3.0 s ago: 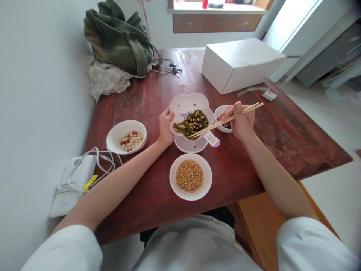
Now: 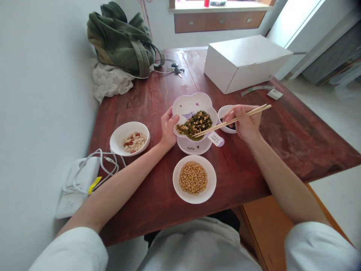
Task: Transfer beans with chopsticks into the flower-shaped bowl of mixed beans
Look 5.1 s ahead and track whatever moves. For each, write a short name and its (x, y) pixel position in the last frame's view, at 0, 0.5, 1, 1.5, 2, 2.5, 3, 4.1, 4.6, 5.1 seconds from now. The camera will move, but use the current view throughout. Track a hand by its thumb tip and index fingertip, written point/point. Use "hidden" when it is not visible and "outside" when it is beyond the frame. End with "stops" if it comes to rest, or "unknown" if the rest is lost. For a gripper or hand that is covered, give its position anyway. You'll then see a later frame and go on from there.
pair of wooden chopsticks: (232, 120) (235, 120) (241, 117) (240, 120) (239, 120) (238, 119) (233, 121) (237, 118) (227, 122) (228, 122)
right hand: (237, 106)/(227, 121) (244, 102)/(231, 120) (260, 96)/(239, 119) (250, 102)/(231, 123) (252, 101)/(232, 122) (255, 97)/(233, 120) (247, 102)/(229, 123) (257, 100)/(235, 120) (236, 114)/(222, 122) (237, 114)/(222, 124)

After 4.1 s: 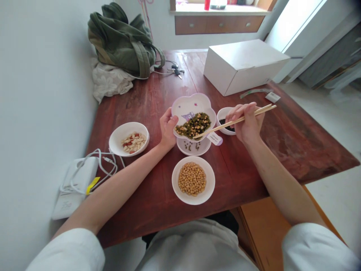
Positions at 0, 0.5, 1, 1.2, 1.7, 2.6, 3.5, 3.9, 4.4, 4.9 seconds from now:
pair of wooden chopsticks: (236, 121) (226, 124) (227, 125) (228, 124) (231, 124) (234, 122) (233, 123) (233, 124) (235, 124) (238, 123)
right hand: (255, 104)/(234, 123) (235, 117)/(221, 124) (235, 117)/(221, 126) (239, 116)/(223, 127) (243, 112)/(226, 126) (245, 110)/(229, 124) (246, 111)/(227, 125) (247, 111)/(229, 126) (253, 107)/(232, 126) (256, 105)/(234, 126)

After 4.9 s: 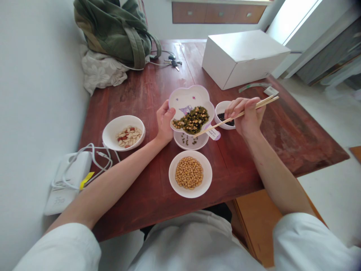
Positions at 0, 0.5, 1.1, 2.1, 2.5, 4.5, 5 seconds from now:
pair of wooden chopsticks: (236, 116) (236, 116) (238, 114) (232, 116) (231, 117) (239, 113) (251, 112)
right hand: (255, 97)/(232, 120) (255, 96)/(232, 119) (267, 92)/(236, 115) (246, 99)/(225, 114) (242, 102)/(226, 117) (275, 83)/(244, 109) (293, 73)/(261, 108)

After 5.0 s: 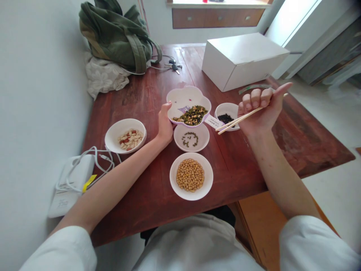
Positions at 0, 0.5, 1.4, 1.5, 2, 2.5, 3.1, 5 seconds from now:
purple flower-shaped bowl of mixed beans: (188, 106) (184, 96) (176, 88) (175, 87) (193, 105) (192, 103) (189, 111) (192, 101)
pair of wooden chopsticks: (250, 114) (303, 144) (210, 122) (211, 122) (246, 132) (238, 144) (229, 148) (229, 113)
white bowl with a few green beans: (191, 137) (191, 137) (179, 116) (178, 114) hidden hidden hidden hidden
white bowl of black beans: (228, 117) (228, 117) (228, 117) (228, 117) (230, 115) (210, 131) (197, 138) (201, 140)
left hand: (169, 98)/(174, 104) (163, 90)/(172, 99) (151, 84)/(162, 93) (148, 85)/(163, 91) (176, 96)/(179, 105) (179, 97)/(178, 103) (173, 108)/(173, 117) (166, 96)/(179, 102)
right hand: (290, 75)/(261, 109) (251, 141)/(235, 133) (194, 120)/(188, 118) (192, 121)/(188, 112) (226, 126)/(225, 123) (220, 144)/(215, 145) (209, 150)/(203, 149) (206, 94)/(209, 98)

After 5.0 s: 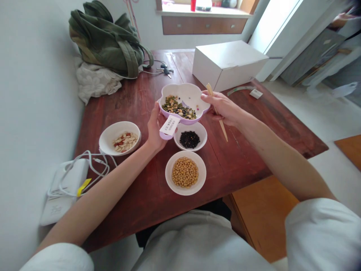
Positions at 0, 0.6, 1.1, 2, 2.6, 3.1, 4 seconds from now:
purple flower-shaped bowl of mixed beans: (184, 103) (180, 117) (186, 106) (182, 117) (178, 119) (177, 120) (180, 119)
pair of wooden chopsticks: (218, 113) (219, 117) (220, 117) (217, 118) (233, 104) (202, 118) (201, 121)
left hand: (159, 99)/(172, 104) (161, 97)/(173, 105) (162, 108)/(165, 115) (167, 115)/(169, 108) (157, 114)/(162, 116) (147, 114)/(161, 118) (163, 118)/(170, 112)
right hand: (197, 96)/(199, 100) (192, 104)/(198, 109) (200, 98)/(204, 109) (200, 103)/(205, 117) (241, 79)/(232, 95) (222, 94)/(206, 115) (211, 106)/(202, 117)

